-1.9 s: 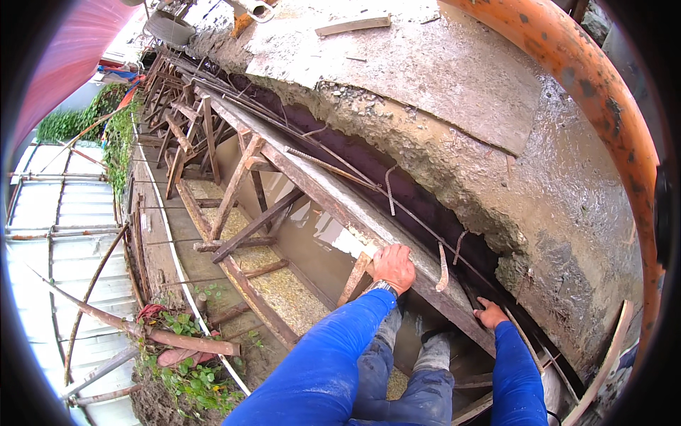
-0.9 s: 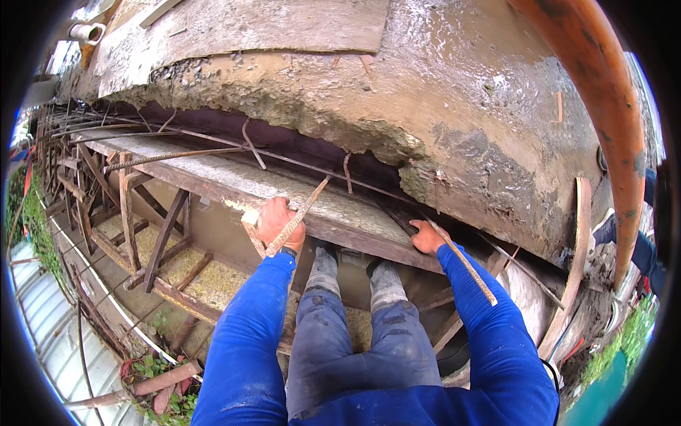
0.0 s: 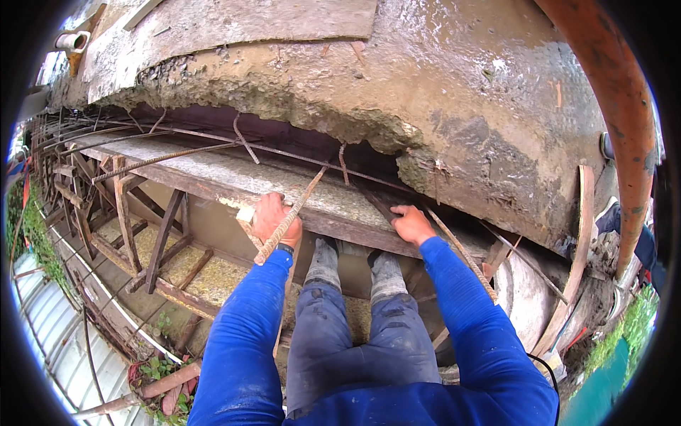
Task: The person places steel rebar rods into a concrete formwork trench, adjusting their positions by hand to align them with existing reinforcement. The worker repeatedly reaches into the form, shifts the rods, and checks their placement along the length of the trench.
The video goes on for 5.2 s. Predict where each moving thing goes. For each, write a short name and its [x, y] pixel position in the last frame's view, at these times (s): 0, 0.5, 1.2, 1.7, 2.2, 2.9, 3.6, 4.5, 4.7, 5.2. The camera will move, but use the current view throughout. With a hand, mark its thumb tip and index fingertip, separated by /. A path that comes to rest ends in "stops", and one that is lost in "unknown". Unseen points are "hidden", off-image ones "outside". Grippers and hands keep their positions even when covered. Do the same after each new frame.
short dark wooden stick: [381, 204] [374, 199] [366, 199] [374, 195] [376, 195] [381, 202] [387, 200] [387, 198] [377, 198] [382, 207]
right hand: [395, 221]/[393, 207] [384, 212]/[383, 202] [379, 216]/[374, 200] [382, 209]/[379, 196] [384, 208]/[382, 196] [390, 217]/[384, 201] [396, 212]/[395, 207] [395, 213]/[393, 202] [391, 212]/[387, 205] [399, 228]/[396, 214]

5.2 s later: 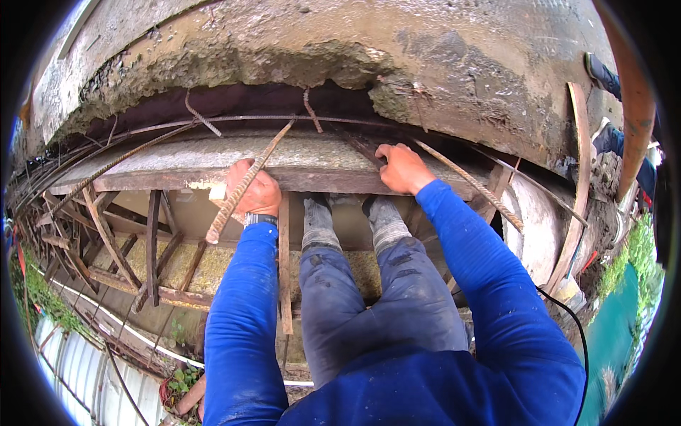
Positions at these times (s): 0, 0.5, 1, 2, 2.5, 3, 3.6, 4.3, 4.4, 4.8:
short dark wooden stick: [364, 150] [387, 168] [386, 200] [183, 162] [261, 111] [283, 111] [284, 107] [254, 105] [245, 102] [254, 103]
left hand: [255, 169]/[251, 163] [271, 185]/[262, 171] [380, 217]/[386, 213] [150, 243]/[138, 194] [232, 127]/[246, 99] [262, 120]/[279, 101] [279, 115]/[268, 103] [248, 115]/[232, 109] [241, 114]/[225, 107] [246, 116]/[244, 100]
right hand: [387, 169]/[381, 155] [409, 201]/[405, 181] [409, 248]/[394, 224] [383, 161]/[386, 159] [386, 162]/[392, 157] [386, 164]/[392, 160] [385, 163]/[392, 162] stops

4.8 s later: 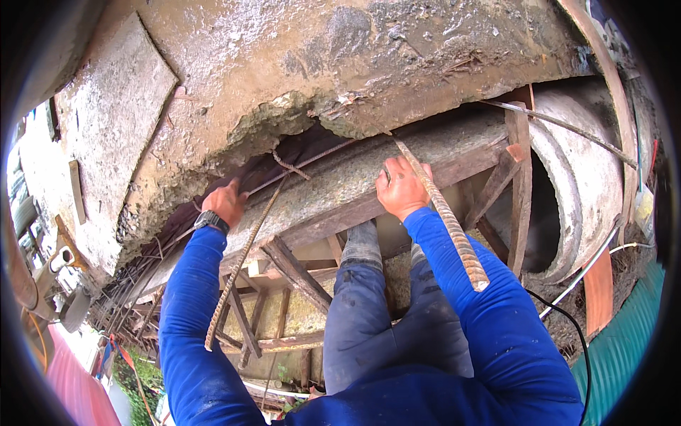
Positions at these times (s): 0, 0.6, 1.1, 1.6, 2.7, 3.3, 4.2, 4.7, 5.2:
short dark wooden stick: [247, 179] [267, 168] [228, 185] [230, 186] [243, 181] [252, 181] [244, 184] [270, 173] [253, 175]
left hand: [246, 195]/[238, 181] [262, 183]/[257, 171] [226, 201]/[219, 191] [220, 206]/[220, 192] [241, 204]/[237, 188] [244, 207]/[244, 187] [239, 206]/[237, 186] [257, 197]/[266, 171] [246, 197]/[249, 178]

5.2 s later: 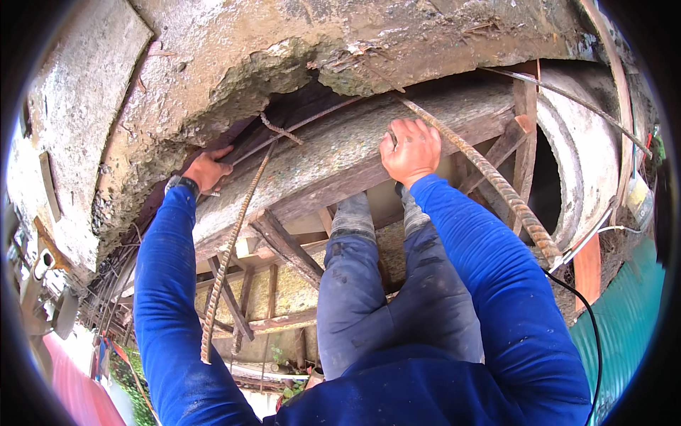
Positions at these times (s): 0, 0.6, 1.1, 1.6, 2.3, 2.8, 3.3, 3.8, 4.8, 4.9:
short dark wooden stick: [236, 144] [255, 138] [230, 149] [269, 131] [246, 145] [238, 152] [217, 153] [222, 152] [215, 156] [213, 157]
left hand: [229, 169]/[231, 149] [246, 166]/[247, 141] [228, 171]/[222, 156] [255, 158]/[257, 133] [241, 161]/[235, 143] [234, 175]/[227, 152] [217, 174]/[208, 157] [219, 180]/[214, 161] [213, 178]/[204, 161] [214, 182]/[202, 163]

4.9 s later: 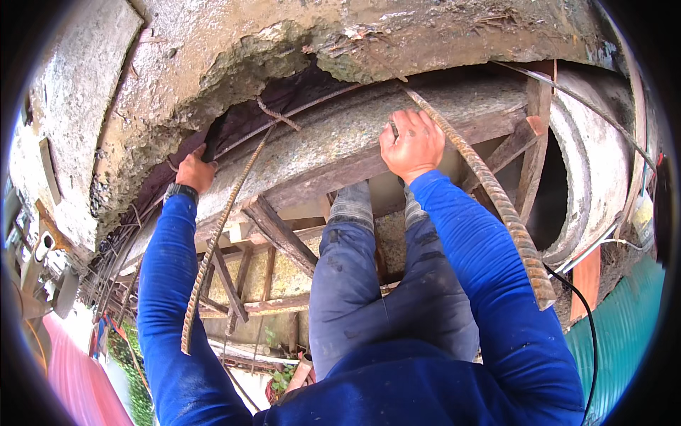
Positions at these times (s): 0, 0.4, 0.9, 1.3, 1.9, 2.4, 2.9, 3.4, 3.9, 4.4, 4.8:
short dark wooden stick: [213, 138] [226, 133] [223, 133] [206, 141] [218, 136] [226, 133] [211, 143] [209, 168] [200, 236] [223, 230] [230, 220]
left hand: [212, 163]/[202, 145] [222, 158]/[215, 139] [215, 166]/[208, 145] [208, 166]/[199, 148] [209, 159]/[204, 153] [214, 158]/[211, 145] [214, 169]/[198, 153] [209, 220]/[185, 193] [212, 276]/[180, 251] [230, 272]/[210, 253] [246, 254]/[227, 237]
right hand: [389, 127]/[395, 121] [389, 128]/[395, 121] [391, 127]/[398, 120] [389, 129]/[395, 127] [391, 128]/[397, 121] [390, 128]/[396, 121] [389, 128]/[395, 121] [375, 140]/[382, 127] [529, 192]/[523, 163] [623, 268]/[624, 256] [531, 302]/[532, 298]

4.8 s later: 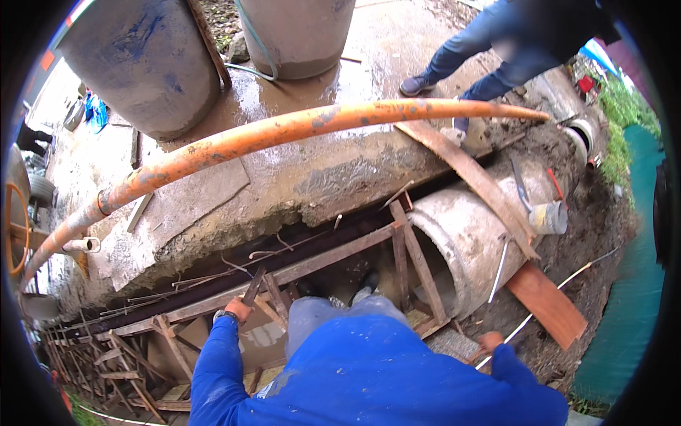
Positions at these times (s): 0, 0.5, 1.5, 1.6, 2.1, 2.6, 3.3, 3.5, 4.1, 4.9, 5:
short dark wooden stick: [253, 288] [253, 289] [299, 289] [317, 281] [361, 257] [376, 231] [362, 228] [363, 235] [361, 234] [364, 232] [368, 233]
left hand: [258, 307]/[246, 302] [254, 313]/[243, 303] [306, 298]/[311, 298] [325, 290]/[329, 290] [393, 275]/[376, 271] [301, 292]/[295, 290] [266, 289]/[259, 290] [265, 296]/[259, 297] stops
right hand: [483, 342]/[483, 339] [430, 254]/[429, 250] [358, 267]/[356, 265] [358, 266]/[357, 267] [372, 275]/[372, 268] [394, 234]/[389, 228] [374, 230]/[376, 227] [375, 235]/[377, 233] [368, 236]/[369, 231] [372, 235]/[369, 225] [377, 234]/[376, 224]

